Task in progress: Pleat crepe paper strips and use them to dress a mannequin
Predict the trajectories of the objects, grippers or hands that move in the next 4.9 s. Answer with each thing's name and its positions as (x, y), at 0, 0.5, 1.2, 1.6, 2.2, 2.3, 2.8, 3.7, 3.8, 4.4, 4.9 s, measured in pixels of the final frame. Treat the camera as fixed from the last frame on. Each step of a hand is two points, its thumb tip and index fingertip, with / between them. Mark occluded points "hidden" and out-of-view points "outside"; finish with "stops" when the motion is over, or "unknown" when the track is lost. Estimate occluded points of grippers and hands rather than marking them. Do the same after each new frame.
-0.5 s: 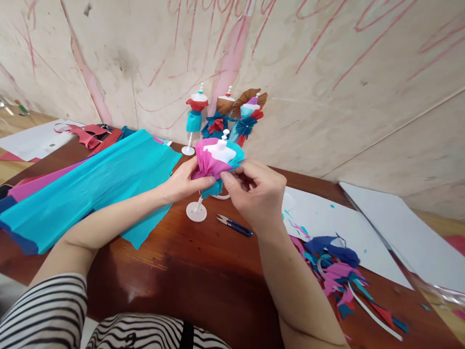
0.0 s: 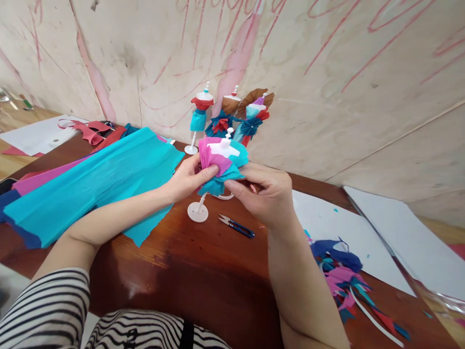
left hand: (221, 165)/(221, 163) (220, 166)/(222, 169) (225, 172)/(226, 157) (219, 174)/(222, 160) (225, 169)/(228, 161) (223, 168)/(229, 163) (222, 172)/(219, 173) (225, 187)/(226, 173) (226, 186)/(226, 173) (223, 178)/(223, 166) (221, 180)/(223, 167)
right hand: (224, 177)/(226, 190) (220, 180)/(218, 186) (230, 172)/(234, 181) (219, 175)/(221, 171) (214, 172)/(223, 172) (216, 173)/(224, 173) (216, 177)/(227, 184) (219, 179)/(229, 185) (220, 180)/(231, 187) (228, 185)/(238, 191) (258, 174)/(262, 195)

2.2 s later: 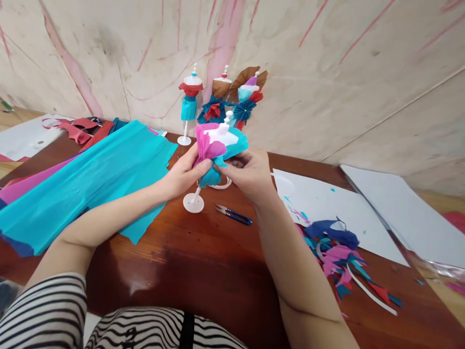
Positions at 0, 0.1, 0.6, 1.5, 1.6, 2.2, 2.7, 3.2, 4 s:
small mannequin in pink and turquoise pleated paper: (216, 155) (215, 154) (215, 154) (218, 159) (219, 158) (215, 157) (214, 155) (198, 180) (214, 205)
left hand: (216, 158)/(220, 149) (214, 157)/(221, 150) (214, 161)/(212, 163) (218, 177)/(219, 162) (219, 176)/(218, 162) (215, 167)/(216, 155) (214, 169)/(215, 156) (212, 188)/(214, 179) (229, 205)/(229, 203)
right hand: (206, 162)/(216, 161) (207, 163)/(216, 162) (208, 167)/(221, 174) (212, 169)/(223, 174) (212, 170)/(224, 176) (220, 174)/(231, 180) (249, 160)/(255, 182) (248, 211)/(247, 214) (238, 197)/(233, 203)

